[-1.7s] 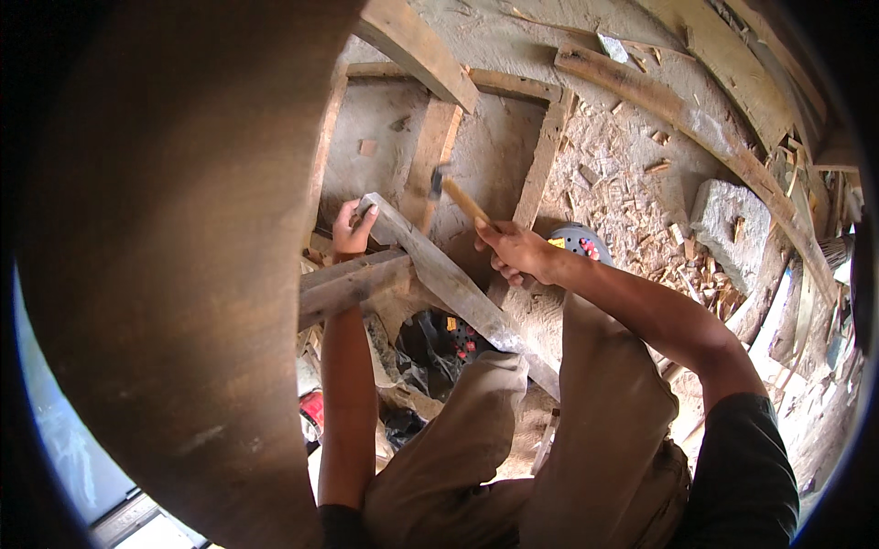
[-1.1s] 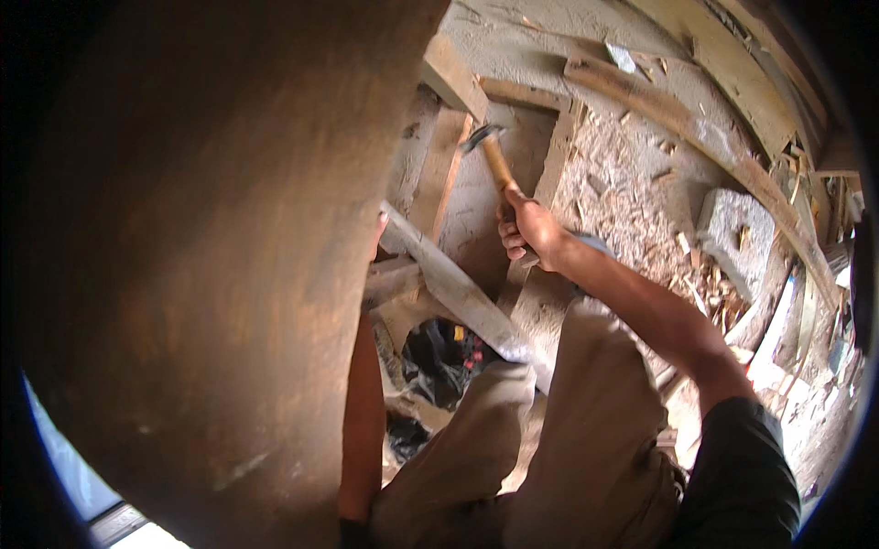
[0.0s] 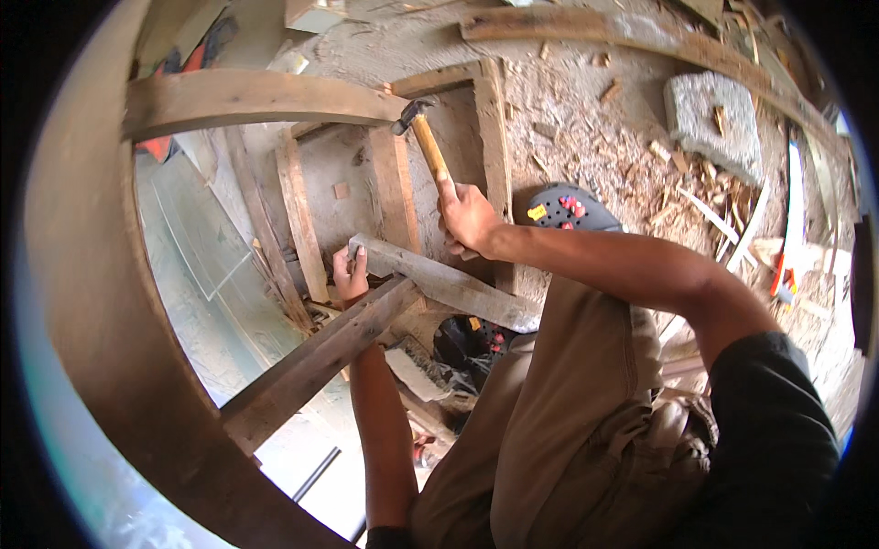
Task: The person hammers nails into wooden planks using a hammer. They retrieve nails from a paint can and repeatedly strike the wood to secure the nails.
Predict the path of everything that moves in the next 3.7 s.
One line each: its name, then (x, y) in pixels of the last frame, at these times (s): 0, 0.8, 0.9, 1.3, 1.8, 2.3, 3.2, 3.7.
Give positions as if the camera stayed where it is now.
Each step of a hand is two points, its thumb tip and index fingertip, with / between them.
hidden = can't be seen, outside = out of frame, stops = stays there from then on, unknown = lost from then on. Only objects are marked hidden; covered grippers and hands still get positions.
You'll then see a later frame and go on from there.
wooden-handled claw hammer: (431, 155) (431, 247) (430, 206) (433, 242) (398, 188) (445, 264) (443, 191) (444, 254)
right hand: (438, 172)/(445, 216) (440, 247)/(469, 273) (443, 204)/(467, 240) (440, 238)/(472, 270) (416, 200)/(439, 244) (453, 264)/(484, 300) (445, 232)/(467, 271) (458, 257)/(489, 291)

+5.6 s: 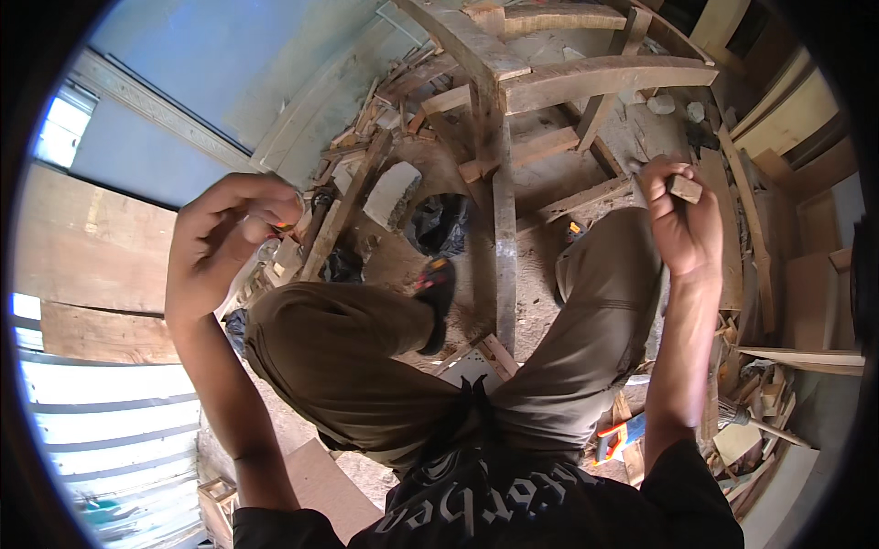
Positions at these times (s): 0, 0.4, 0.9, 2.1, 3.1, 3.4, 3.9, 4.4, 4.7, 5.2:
wooden-handled claw hammer: (679, 187) (526, 282) (528, 278) (490, 282) (430, 271) (450, 263) (423, 258) stops
open red paint can of nails: hidden hidden hidden (334, 321) (326, 280) (274, 221) (304, 155) (305, 124) (301, 131) (303, 138)
long flat metal file: hidden hidden hidden hidden hidden (326, 215) (355, 134) (359, 115) (356, 117) (348, 121)
left hand: (256, 216)/(278, 189) (419, 205)/(406, 191) (434, 230)/(407, 206) (383, 239)/(381, 240) (303, 284)/(302, 285) (269, 246)/(274, 233) (315, 196)/(306, 171) (318, 178)/(302, 152) (311, 178)/(305, 156) (311, 181)/(307, 160)
right hand: (680, 159)/(686, 170) (510, 280)/(516, 293) (510, 283)/(513, 291) (473, 291)/(477, 298) (444, 287)/(450, 277) (459, 266)/(470, 254) (413, 116)/(403, 134) (410, 113)/(384, 133) (424, 118)/(400, 136) (426, 127)/(415, 135)

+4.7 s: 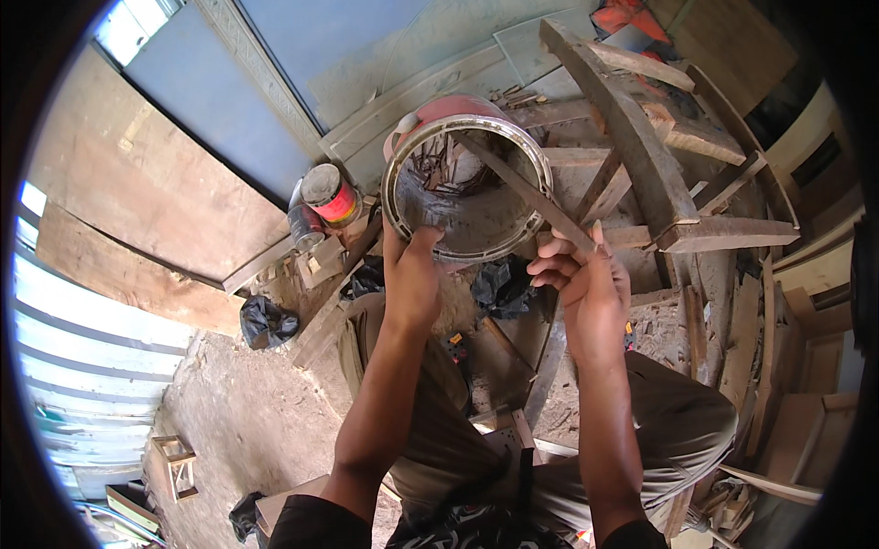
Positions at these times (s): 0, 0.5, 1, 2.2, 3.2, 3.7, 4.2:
open red paint can of nails: (464, 181) (459, 188) (466, 193) (474, 192) (493, 218) (483, 217) (485, 217)
long flat metal file: (529, 194) (515, 190) (518, 198) (526, 214) (581, 297) stops
left hand: (434, 227)/(428, 192) (431, 228)/(426, 196) (437, 233)/(429, 196) (436, 243)/(401, 186) (443, 246)/(441, 208) (437, 243)/(429, 200) (436, 245)/(411, 187)
right hand: (600, 234)/(561, 234) (599, 245)/(575, 240) (572, 256)/(552, 259) (558, 262)/(599, 240) (443, 214)/(419, 179) (462, 217)/(455, 204) (473, 216)/(467, 177)

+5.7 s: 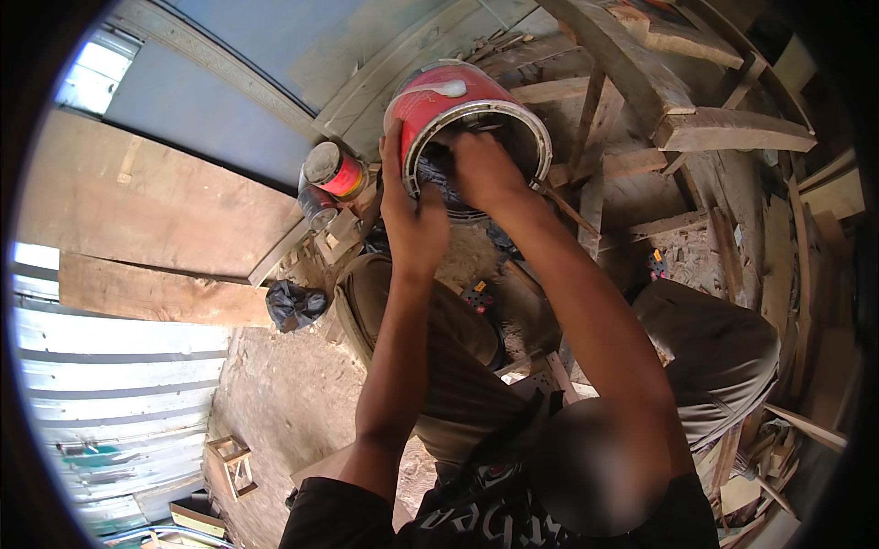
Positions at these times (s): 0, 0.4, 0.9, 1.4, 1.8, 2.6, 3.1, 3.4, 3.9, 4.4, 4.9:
open red paint can of nails: (467, 140) (461, 154) (448, 154) (445, 154) (437, 152) (453, 149) (463, 155) (449, 156) (437, 161) (424, 200) (445, 252)
long rusty nail: hidden hidden hidden hidden hidden hidden hidden hidden (467, 169) (477, 170) (538, 237)
left hand: (421, 188)/(399, 124) (420, 190)/(394, 132) (411, 188)/(382, 136) (412, 187)/(384, 137) (408, 184)/(373, 137) (424, 189)/(388, 131) (435, 194)/(401, 133) (421, 190)/(387, 136) (409, 192)/(378, 147) (414, 224)/(399, 203) (437, 265)/(417, 268)
right hand: (451, 167)/(441, 145) (430, 137)/(434, 139) (437, 136)/(421, 143) (456, 134)/(438, 139) (555, 139)/(538, 144) (465, 168)/(469, 170) (470, 153)/(473, 152) (461, 171)/(464, 161) (468, 154)/(456, 174) (484, 169)/(476, 178) (531, 237)/(536, 245)

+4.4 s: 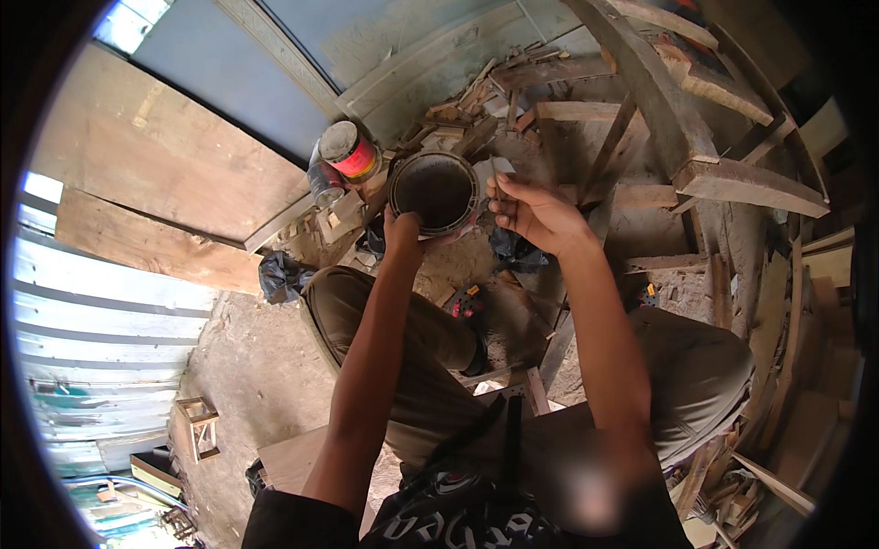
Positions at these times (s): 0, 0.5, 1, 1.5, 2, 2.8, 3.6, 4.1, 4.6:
wooden-handled claw hammer: (523, 295) (523, 295) (523, 295) (523, 295) (523, 295) (523, 295) (523, 289) (524, 287) (543, 286)
open red paint can of nails: (434, 195) (443, 250) (431, 256) stops
long rusty nail: (494, 176) (539, 251) (517, 260) (513, 251) (515, 256) (503, 270) hidden hidden hidden
left hand: (420, 217)/(408, 193) (434, 261)/(413, 261) (403, 200)/(414, 203) (321, 252)/(369, 243) (432, 198)/(430, 215) (486, 280)/(477, 281) (494, 303)/(488, 304) (505, 283)/(505, 286) (505, 213)/(506, 214)
right hand: (502, 175)/(492, 183) (533, 249)/(535, 259) (517, 258)/(519, 268) (511, 248)/(514, 256) (513, 253)/(516, 263) (506, 268)/(507, 276) (529, 292)/(538, 284) (532, 310)/(538, 306) (533, 297)/(547, 281)

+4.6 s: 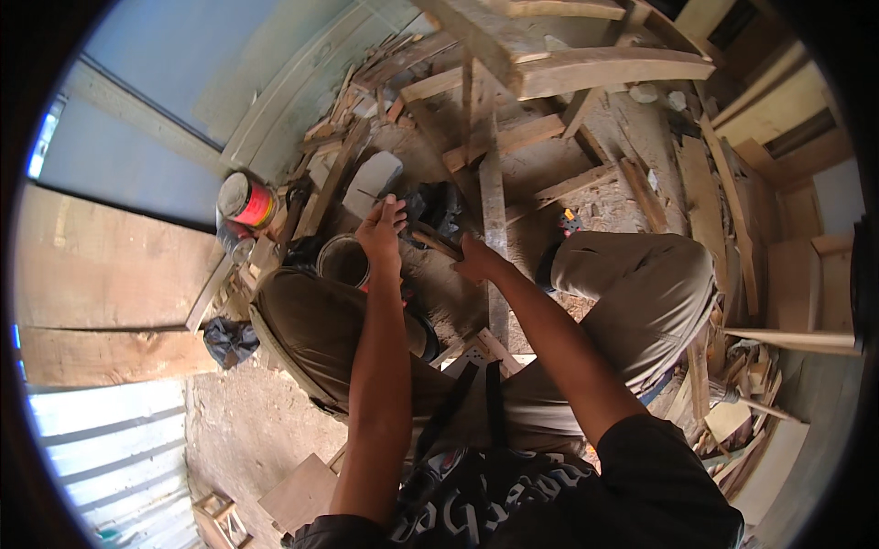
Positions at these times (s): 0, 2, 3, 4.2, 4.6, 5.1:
wooden-handled claw hammer: (442, 246) (673, 390) (634, 414) (696, 312) (696, 313) (701, 308)
long rusty nail: hidden (640, 199) (690, 228) (648, 241) (644, 240) (672, 249)
left hand: (391, 198)/(395, 199) (644, 183)/(641, 175) (681, 232)/(679, 231) (646, 239)/(641, 244) (643, 240)/(639, 243) (667, 244)/(666, 246)
right hand: (454, 265)/(461, 245) (634, 369)/(622, 385) (603, 401)/(594, 412) (675, 341)/(683, 338) stops

